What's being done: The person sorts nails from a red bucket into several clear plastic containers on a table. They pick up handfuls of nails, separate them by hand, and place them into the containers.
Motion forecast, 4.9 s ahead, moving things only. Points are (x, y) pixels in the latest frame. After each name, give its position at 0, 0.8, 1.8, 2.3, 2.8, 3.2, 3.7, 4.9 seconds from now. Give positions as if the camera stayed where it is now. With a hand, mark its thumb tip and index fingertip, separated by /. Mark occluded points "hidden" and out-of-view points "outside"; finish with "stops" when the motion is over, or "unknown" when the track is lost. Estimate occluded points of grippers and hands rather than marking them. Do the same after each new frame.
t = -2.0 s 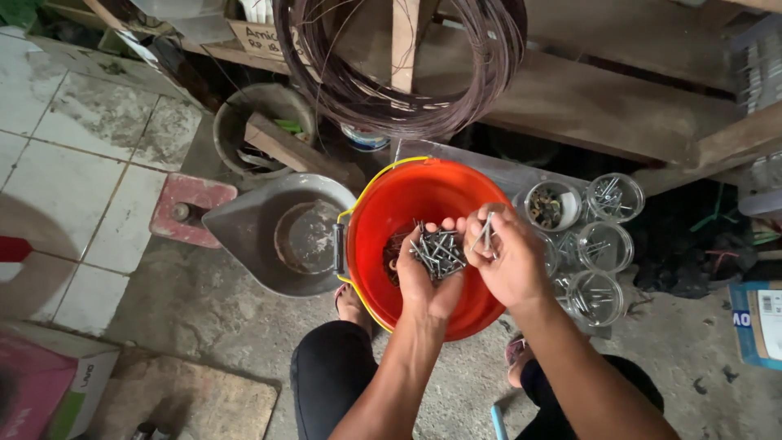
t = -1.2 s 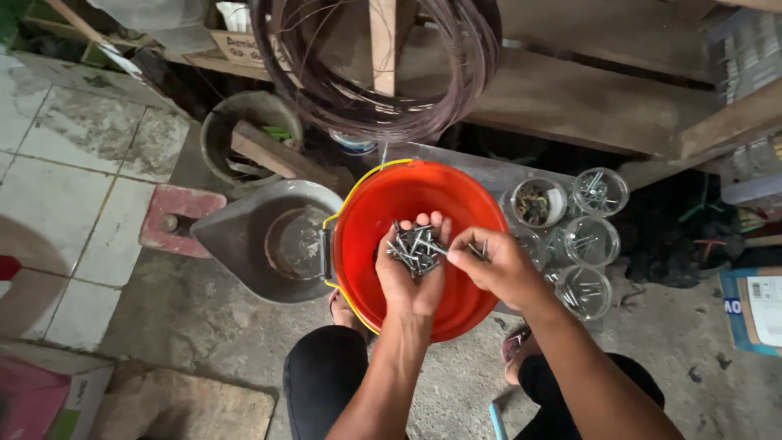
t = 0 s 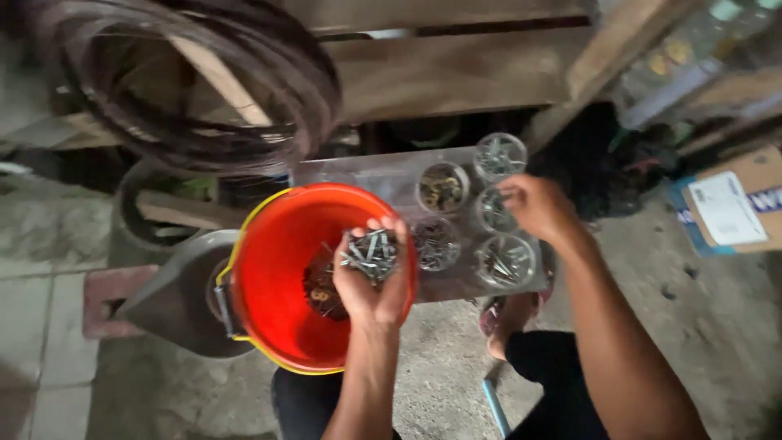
handful of mixed nails: (370, 254) (349, 254) (332, 269) (341, 264) (287, 277) (304, 281) (311, 278) (324, 272)
left hand: (349, 232)/(359, 234) (334, 243)/(348, 239) (304, 250)/(315, 248) (314, 243)/(323, 241) (254, 261)/(262, 259) (280, 260)/(290, 260) (286, 255)/(297, 254) (299, 251)/(311, 245)
right hand: (510, 200)/(500, 189) (337, 275)/(323, 268) (449, 234)/(453, 230) (453, 215)/(438, 191) (413, 220)/(385, 196) (325, 262)/(310, 244) (319, 269)/(317, 254) (344, 234)/(337, 228)

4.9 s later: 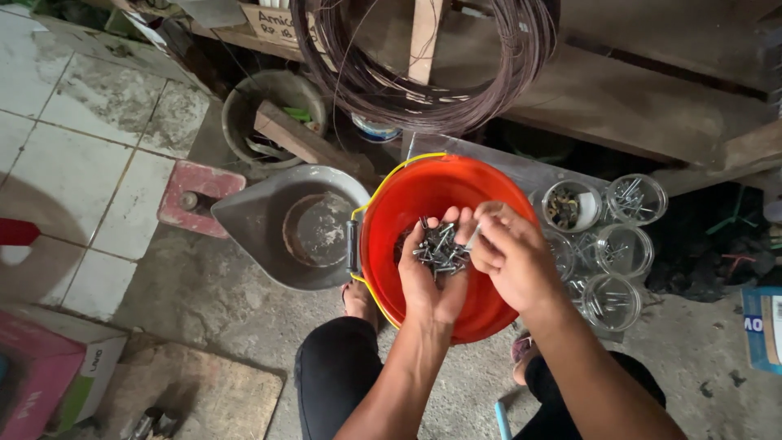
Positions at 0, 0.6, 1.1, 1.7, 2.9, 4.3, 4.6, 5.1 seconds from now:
handful of mixed nails: (440, 249) (439, 245) (441, 251) (442, 249) (464, 247) (450, 246) (464, 245) (467, 240)
left hand: (423, 220)/(438, 219) (427, 223)/(443, 224) (437, 228)/(454, 228) (422, 221)/(436, 221) (441, 219)/(454, 221) (429, 227)/(434, 231) (443, 226)/(447, 231) (443, 220)/(463, 230)
right hand: (482, 222)/(477, 213) (432, 265)/(423, 242) (439, 268)/(436, 252) (508, 214)/(494, 213) (615, 249)/(607, 240) (624, 230)/(623, 226) (625, 256)/(623, 249) (507, 243)/(494, 215)

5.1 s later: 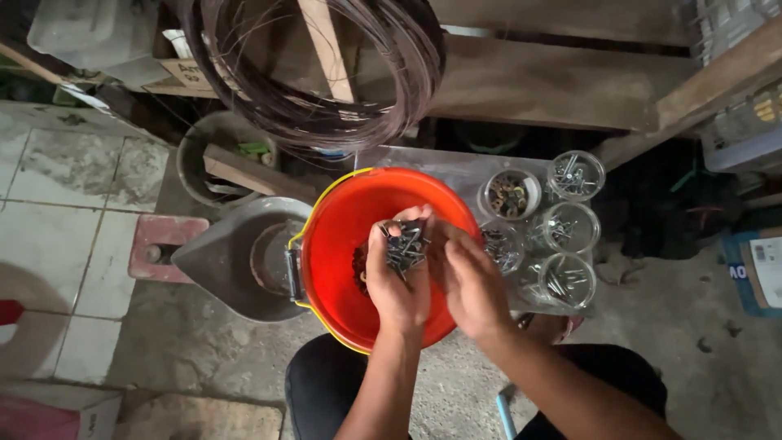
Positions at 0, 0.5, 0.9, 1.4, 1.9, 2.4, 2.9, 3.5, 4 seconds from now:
handful of mixed nails: (404, 246) (386, 253) (391, 253) (394, 255) (394, 258) (401, 255) (402, 252) (402, 256) (412, 255)
left hand: (378, 231)/(399, 237) (361, 233)/(374, 240) (368, 234)/(379, 241) (375, 232)/(385, 238) (374, 229)/(390, 228) (380, 229)/(393, 230) (383, 234)/(397, 232) (380, 235)/(390, 237) (387, 234)/(399, 236)
right hand: (445, 241)/(431, 215) (406, 254)/(404, 242) (438, 236)/(430, 211) (453, 222)/(447, 211) (404, 251)/(404, 241) (422, 241)/(419, 231) (409, 279)/(394, 263) (551, 192)/(539, 165) (525, 193)/(511, 185)

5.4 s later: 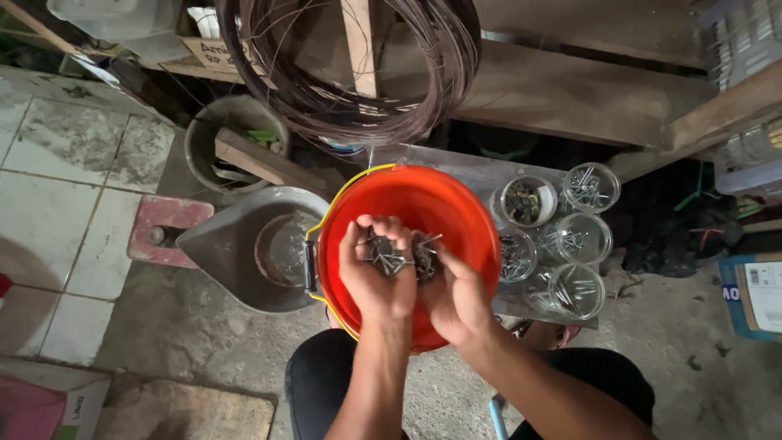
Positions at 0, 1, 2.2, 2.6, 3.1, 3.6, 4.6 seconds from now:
handful of mixed nails: (389, 254) (423, 255) (389, 248) stops
small bunch of silver nails: (424, 255) (463, 235) (466, 245) (475, 250) (524, 239) (515, 252) (508, 257)
left hand: (352, 224)/(370, 219) (465, 251)/(445, 243) (411, 223)/(413, 223) stops
right hand: (439, 236)/(421, 228) (472, 238)/(452, 213) (478, 234)/(453, 217) (493, 230)/(468, 228) (543, 221)/(520, 215) (538, 234)/(518, 233) (562, 229)/(542, 217)

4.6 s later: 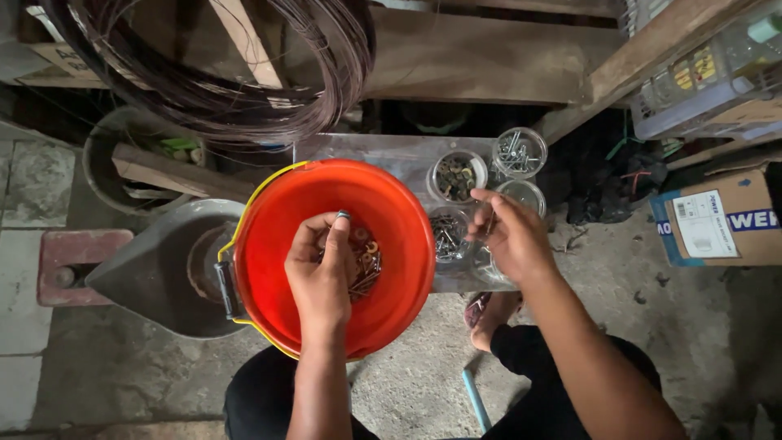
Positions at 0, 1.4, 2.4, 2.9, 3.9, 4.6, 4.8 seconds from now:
handful of mixed nails: (320, 251) (337, 250) (365, 249) (376, 241) hidden hidden hidden
left hand: (340, 222)/(343, 221) (358, 226)/(362, 224) (392, 226)/(392, 226) (411, 221)/(405, 222) (462, 215)/(454, 213) (427, 175)/(417, 178) (425, 175)/(414, 178)
right hand: (497, 200)/(478, 191) (475, 178)/(458, 168) (468, 180)/(447, 177) (473, 177)/(452, 160) (507, 208)/(505, 206) (519, 207)/(525, 216) (519, 208)/(526, 215)

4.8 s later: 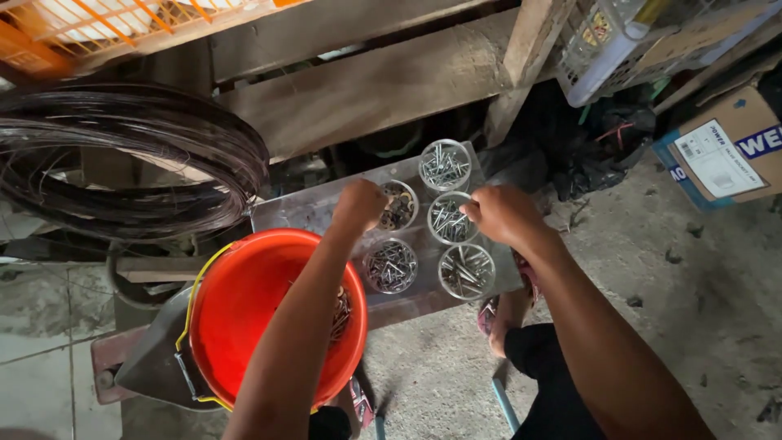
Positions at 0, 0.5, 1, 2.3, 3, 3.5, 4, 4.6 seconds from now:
handful of mixed nails: hidden hidden (326, 304) (330, 319) (342, 316) (340, 316) (349, 322) (352, 324)
left hand: (386, 204)/(379, 208) (338, 206)/(358, 203) (293, 280)/(304, 260) (306, 295)/(330, 255) (316, 292)/(341, 256) (304, 292)/(334, 256) (313, 288)/(349, 254) (321, 289)/(359, 256)
right hand: (469, 216)/(481, 220) (416, 219)/(401, 209) (343, 336)/(330, 315) (337, 332)/(334, 315) (322, 306)/(317, 294) (369, 268)/(359, 259) (340, 316)/(322, 313) (358, 319)/(347, 309)

